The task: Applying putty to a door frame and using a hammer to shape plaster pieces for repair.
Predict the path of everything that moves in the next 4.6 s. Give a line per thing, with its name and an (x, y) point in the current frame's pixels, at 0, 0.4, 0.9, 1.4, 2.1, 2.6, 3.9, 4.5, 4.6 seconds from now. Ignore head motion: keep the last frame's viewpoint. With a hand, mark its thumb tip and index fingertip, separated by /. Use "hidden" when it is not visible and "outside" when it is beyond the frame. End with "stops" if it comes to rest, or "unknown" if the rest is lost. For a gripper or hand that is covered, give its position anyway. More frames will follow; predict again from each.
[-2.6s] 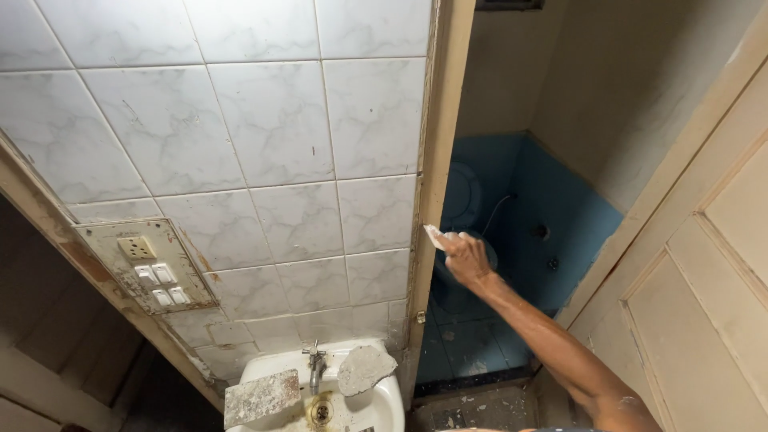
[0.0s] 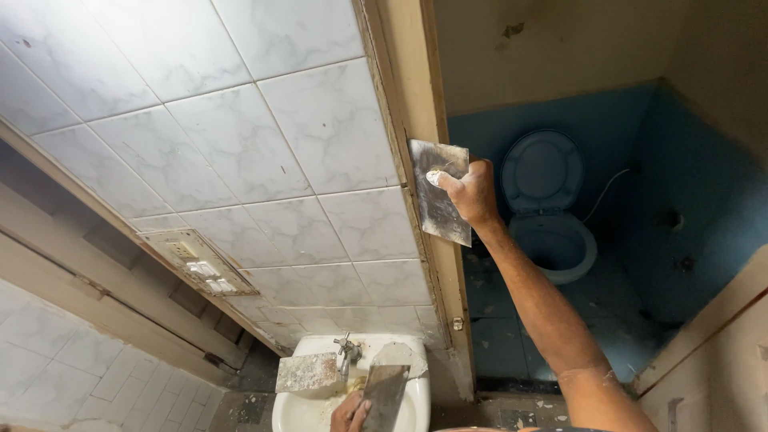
dark stained metal putty blade: (440, 192) (448, 192) (447, 193) (478, 246) (469, 234) (500, 290) (471, 301) (457, 293) (457, 295)
shiny metal putty blade: hidden (387, 254) (399, 224) (403, 222) (406, 224) (411, 224) hidden hidden hidden
right hand: (436, 174)/(435, 173) (441, 173)/(440, 167) (443, 176)/(441, 165) (475, 230)/(475, 223) (465, 220)/(462, 214) (498, 278)/(499, 273) (464, 302)/(465, 292) (457, 298)/(457, 289) (459, 299)/(458, 290)

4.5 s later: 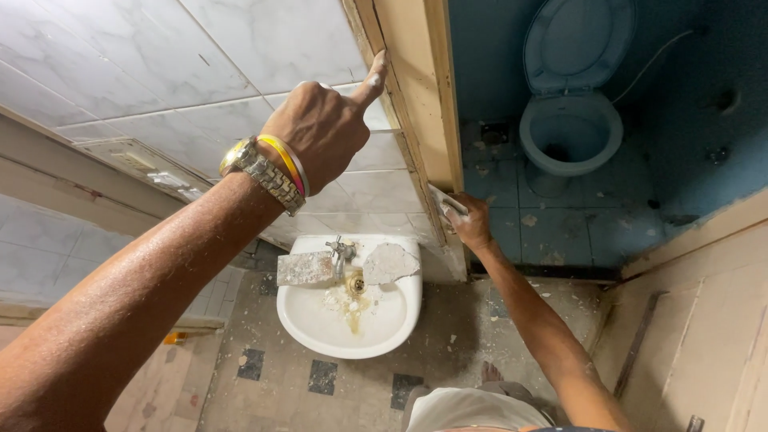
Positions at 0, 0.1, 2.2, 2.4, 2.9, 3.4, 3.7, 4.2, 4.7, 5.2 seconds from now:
dark stained metal putty blade: (446, 202) (447, 203) (497, 152) (489, 240) (368, 320) (339, 257) (319, 263) (325, 257) stops
shiny metal putty blade: hidden hidden (377, 346) (359, 379) (275, 381) (227, 299) (237, 283) (236, 277) (241, 281) (243, 286)
small whitish plaster piece: hidden hidden hidden hidden hidden hidden hidden (300, 246) (311, 246) (278, 304)
left hand: (339, 126)/(353, 91) (339, 126)/(352, 93) (361, 360)/(364, 348) (346, 385)/(347, 373) (286, 388)/(282, 381) (252, 297)/(254, 298) (264, 282)/(263, 286) (267, 278)/(259, 278) (269, 285)/(265, 284) outside
right hand: (447, 206)/(447, 197) (448, 208)/(449, 198) (492, 145)/(493, 135) (474, 227)/(475, 213) (336, 307)/(334, 287) (300, 252)/(298, 237) (279, 254)/(278, 240) (295, 251)/(300, 244) (310, 253)/(313, 238) (277, 303)/(278, 307)

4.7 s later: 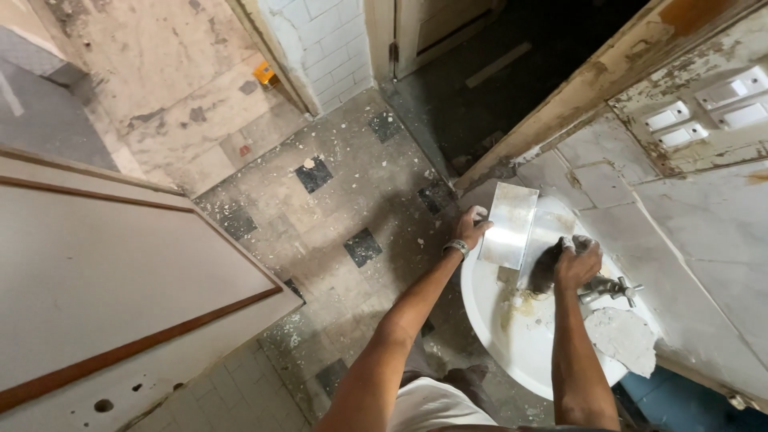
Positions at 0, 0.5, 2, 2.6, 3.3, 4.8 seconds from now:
small whitish plaster piece: (578, 245) (529, 299) (250, 113) (135, 11) outside outside
left hand: (492, 225)/(485, 215) (336, 361)/(335, 360) (253, 278)/(255, 282) (193, 187)/(199, 187) (54, 86)/(58, 91) outside
right hand: (568, 249)/(592, 241) (531, 298)/(525, 299) (242, 117)/(240, 111) (136, 15)/(129, 13) outside outside

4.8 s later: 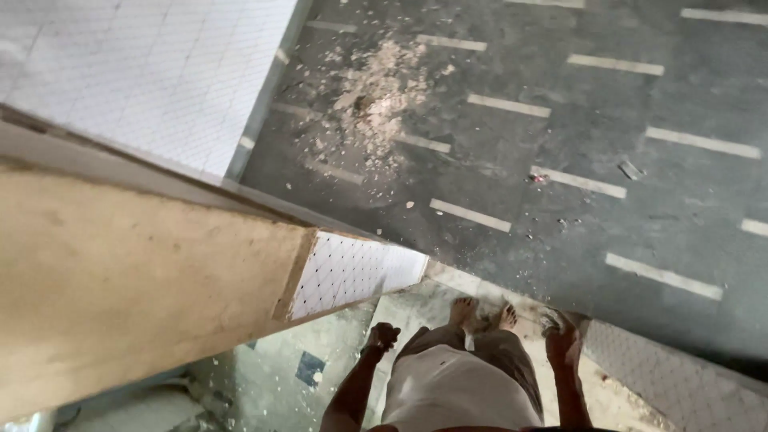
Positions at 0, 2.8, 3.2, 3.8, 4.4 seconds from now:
small whitish plaster piece: (551, 322) hidden (452, 47) (426, 37) (404, 15)
left hand: (406, 325)/(399, 335) (433, 229)/(437, 235) (401, 159)/(407, 162) (329, 116)/(333, 117) (314, 57)/(318, 60)
right hand: (559, 324)/(557, 308) (525, 141)/(520, 141) (452, 48)/(447, 50) (423, 35)/(421, 39) (402, 17)/(400, 17)

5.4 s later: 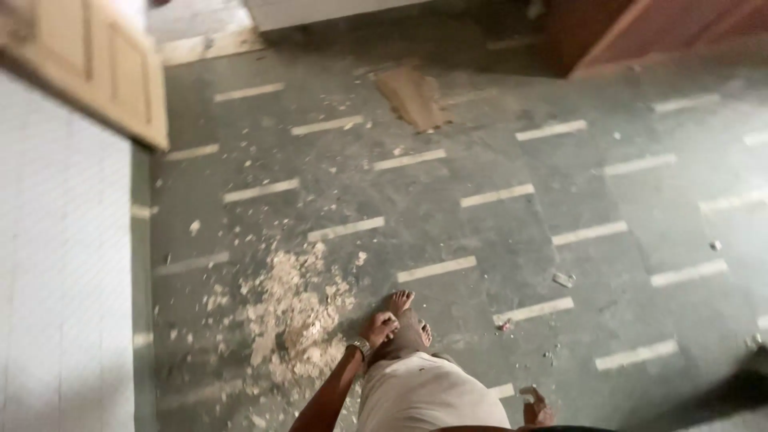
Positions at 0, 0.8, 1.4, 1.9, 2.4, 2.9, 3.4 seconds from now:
left hand: (401, 319)/(400, 326) (478, 310)/(468, 312) (599, 366)/(590, 360) outside outside unknown
right hand: (528, 425)/(527, 409) outside outside outside outside outside outside

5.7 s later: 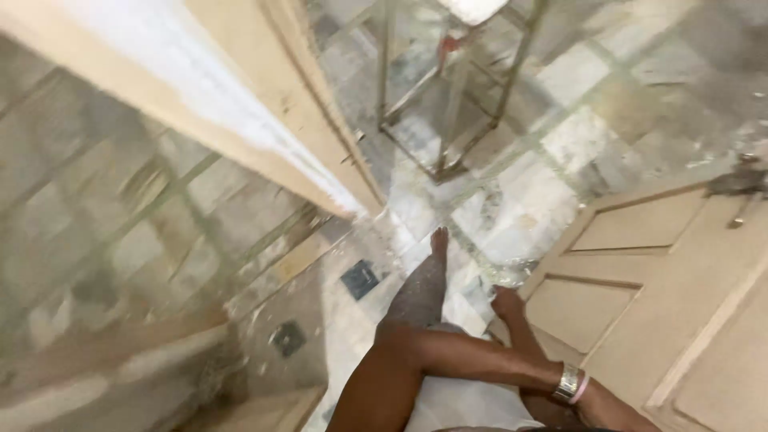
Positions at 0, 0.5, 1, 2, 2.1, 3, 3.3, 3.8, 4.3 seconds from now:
right hand: (498, 303)/(494, 293) (577, 213)/(578, 205) (681, 85)/(673, 87) outside outside outside outside outside outside

